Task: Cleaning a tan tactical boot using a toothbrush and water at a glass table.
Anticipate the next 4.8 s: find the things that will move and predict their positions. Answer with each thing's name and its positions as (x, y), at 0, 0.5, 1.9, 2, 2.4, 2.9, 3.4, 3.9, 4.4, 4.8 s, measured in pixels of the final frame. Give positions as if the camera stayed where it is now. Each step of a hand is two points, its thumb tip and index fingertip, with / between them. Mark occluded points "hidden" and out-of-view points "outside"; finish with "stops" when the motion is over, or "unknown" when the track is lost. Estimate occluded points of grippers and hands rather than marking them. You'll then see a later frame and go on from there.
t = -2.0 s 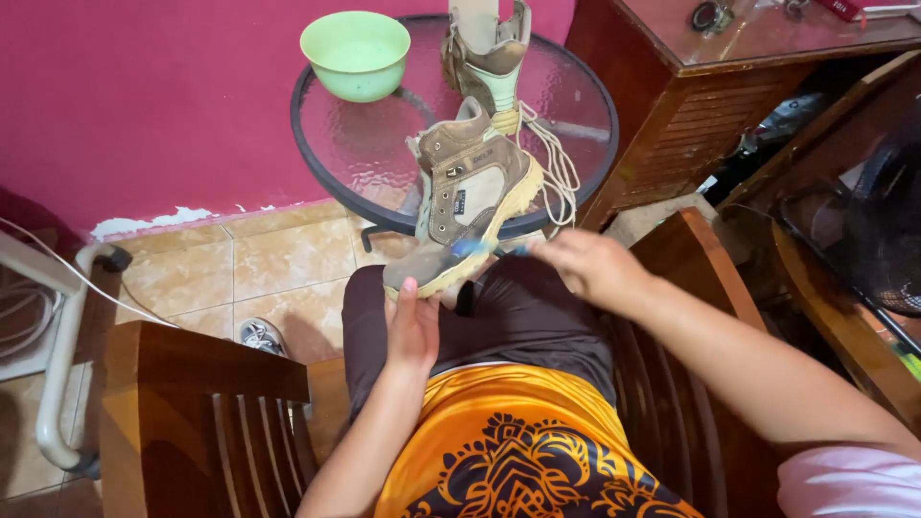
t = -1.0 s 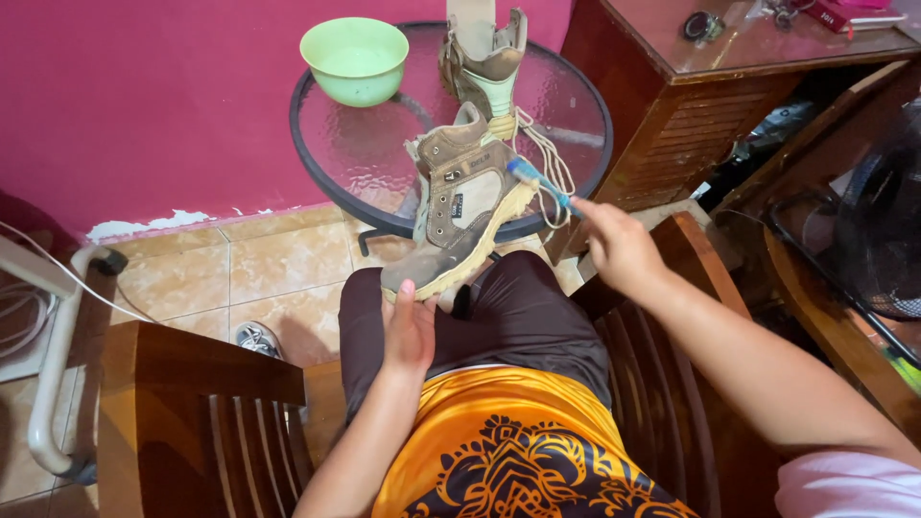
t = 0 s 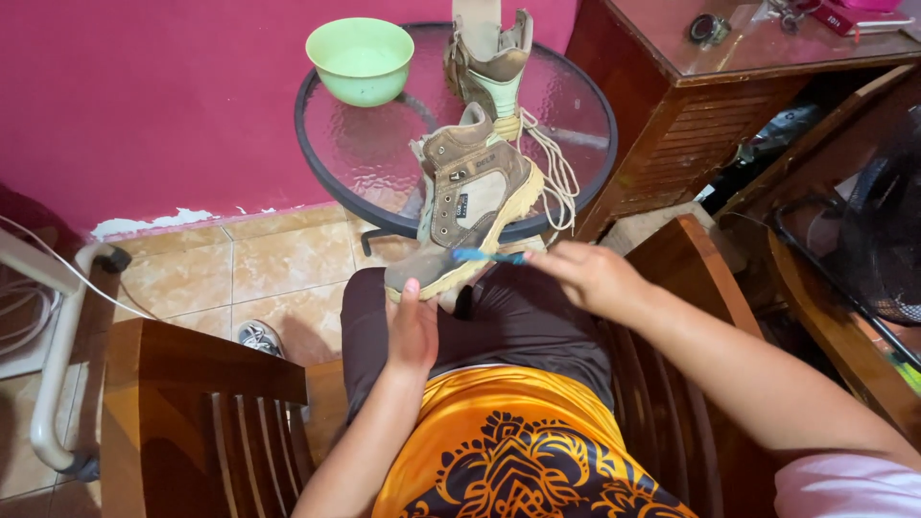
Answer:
blue toothbrush: (495, 258) (485, 275) (492, 256) (489, 256) (534, 205) (561, 179) (520, 223) (477, 286) (533, 208) (510, 233)
left hand: (414, 278)/(397, 253) (434, 280)/(408, 251) (426, 271)/(404, 251) stops
right hand: (561, 269)/(530, 255) (554, 285)/(521, 274) (566, 276)/(530, 259) (561, 271)/(526, 257) (587, 245)/(561, 220) (607, 224)/(587, 201) (584, 246)/(550, 227) (551, 289)/(516, 281) (591, 242)/(562, 220) (570, 252)/(540, 236)

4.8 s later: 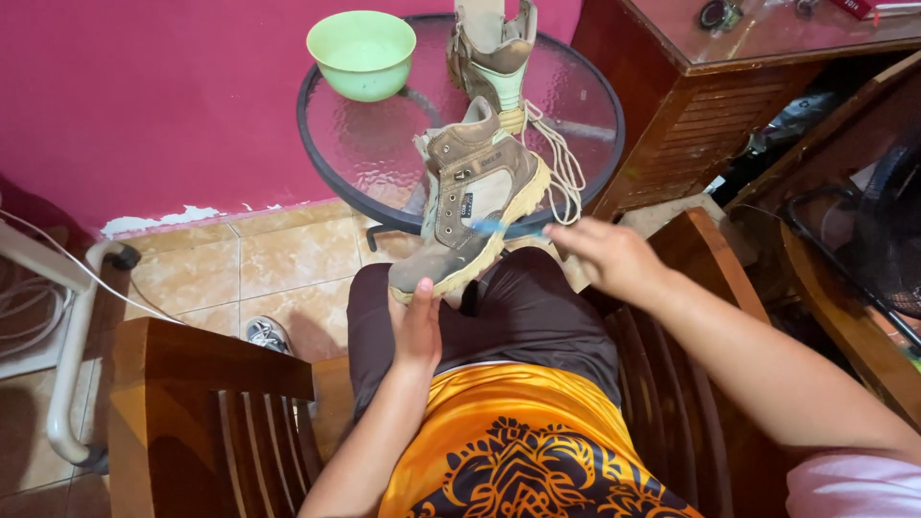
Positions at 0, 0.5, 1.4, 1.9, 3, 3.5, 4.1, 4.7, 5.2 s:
blue toothbrush: (515, 229) (483, 279) (515, 233) (486, 269) (565, 178) (512, 230) (516, 237) (494, 267) (544, 199)
right hand: (577, 247)/(546, 232) (557, 285)/(521, 276) (580, 251)/(545, 237) (556, 280)/(523, 268) (610, 221)/(591, 199) (579, 246)/(544, 233) (584, 250)/(549, 239) (565, 272)/(532, 263) (597, 236)/(572, 213)

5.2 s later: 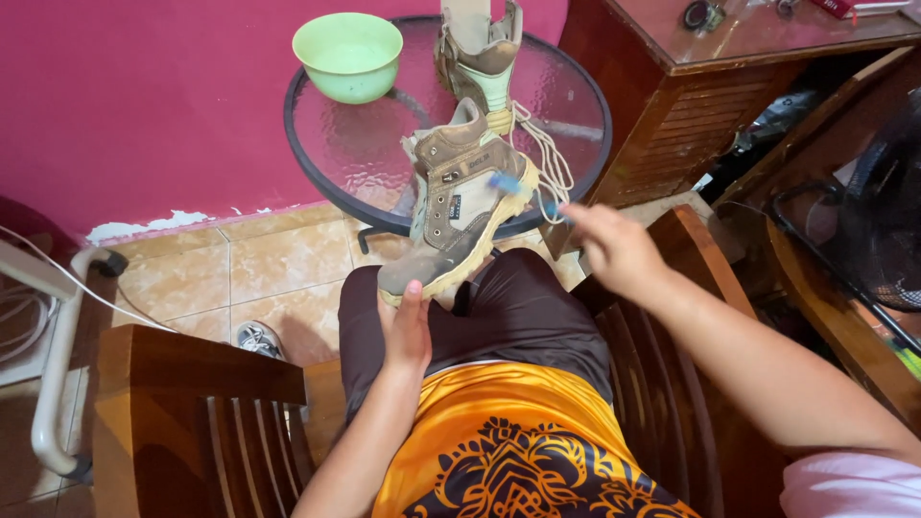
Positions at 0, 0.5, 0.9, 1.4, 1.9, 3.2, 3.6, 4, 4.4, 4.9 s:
blue toothbrush: (532, 199) (575, 166) (513, 217) (476, 283) (472, 286) (570, 160) (523, 187) (513, 207) (580, 157) (573, 155)
left hand: (420, 274)/(396, 254) (418, 275)/(396, 256) (426, 283)/(399, 264) (397, 289)/(385, 271) (407, 282)/(381, 263) (418, 281)/(392, 261) (434, 291)/(403, 268) (435, 292)/(403, 268) (424, 288)/(396, 267) (421, 287)/(396, 266)
right hand: (586, 235)/(560, 212) (612, 209)/(592, 179) (580, 242)/(545, 218) (551, 277)/(514, 272) (547, 287)/(513, 277) (603, 197)/(593, 184) (573, 224)/(556, 205) (572, 230)/(557, 214) (608, 199)/(597, 181) (599, 198)/(587, 181)

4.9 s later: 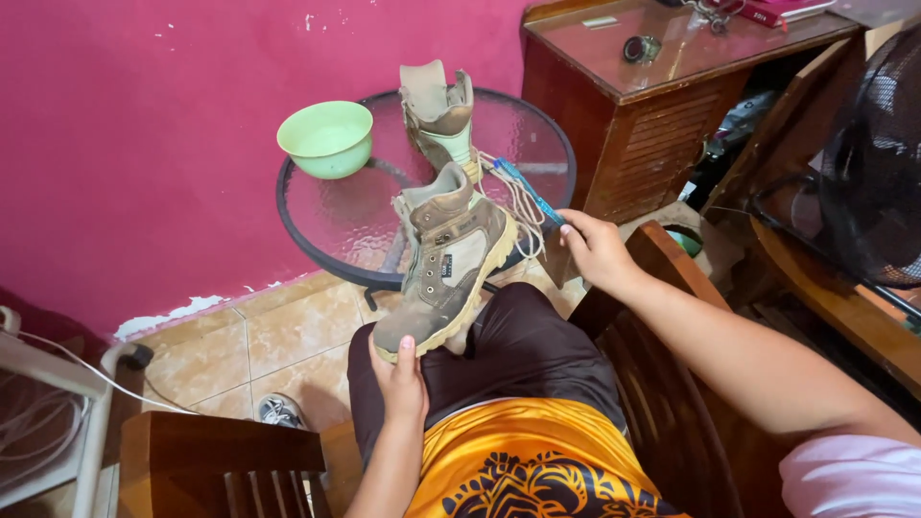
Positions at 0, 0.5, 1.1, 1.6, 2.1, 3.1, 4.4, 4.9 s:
blue toothbrush: (534, 194) (539, 196) (496, 230) (493, 238) (484, 274) (472, 300) (493, 243) (490, 238)
right hand: (565, 228)/(551, 215) (574, 228)/(556, 209) (559, 258)/(531, 241) (563, 261)/(531, 245) (546, 281)/(516, 269) (542, 299)/(509, 294) (564, 259)/(529, 242) (558, 252)/(525, 237)

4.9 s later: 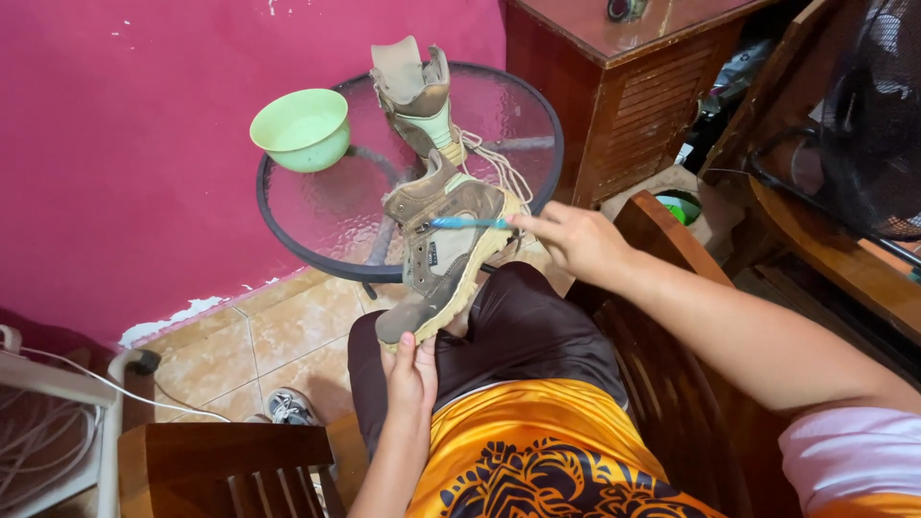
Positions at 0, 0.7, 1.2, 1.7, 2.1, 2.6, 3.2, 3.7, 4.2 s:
tan tactical boot: (443, 250) (442, 246) (441, 246) (442, 246) (415, 241) (429, 241) stops
blue toothbrush: (475, 223) (531, 163) (532, 174) (524, 186) (508, 227) (475, 288) (480, 305) (485, 305) (499, 258)
left hand: (409, 331)/(390, 311) (410, 326)/(390, 308) (411, 326)/(390, 307) (414, 327)/(394, 312) (398, 325)/(368, 316) (416, 322)/(387, 316) (421, 330)/(389, 320) (432, 331)/(398, 321) (424, 327)/(400, 318)
right hand: (547, 232)/(511, 219) (582, 193)/(558, 176) (571, 195)/(559, 184) (565, 204)/(552, 192) (545, 236)/(531, 227) (520, 281)/(506, 274) (526, 301)/(505, 296) (531, 300)/(513, 295) (543, 259)/(528, 252)

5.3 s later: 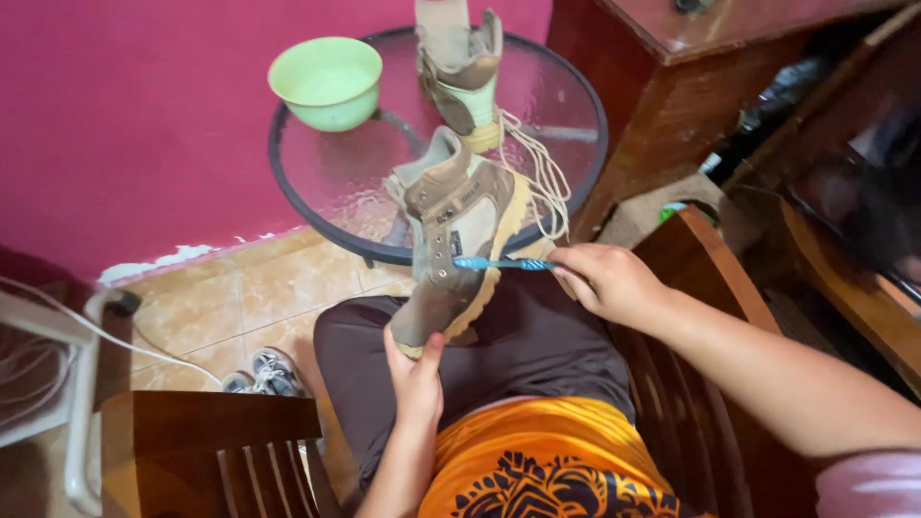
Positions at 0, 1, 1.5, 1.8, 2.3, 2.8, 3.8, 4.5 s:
blue toothbrush: (508, 263) (490, 294) (499, 279) (522, 230) (519, 232) (524, 229) (540, 202) (527, 219)
left hand: (441, 332)/(407, 312) (463, 339)/(412, 308) (459, 337)/(411, 308) (448, 333)/(406, 308) (442, 330)/(406, 309) (436, 329)/(402, 308) stops
right hand: (558, 269)/(545, 256) (550, 297)/(534, 294) (555, 285)/(540, 277) (586, 250)/(568, 235) (573, 249)/(559, 237) (572, 254)/(556, 237) (576, 236)/(561, 225) (568, 247)/(552, 236)

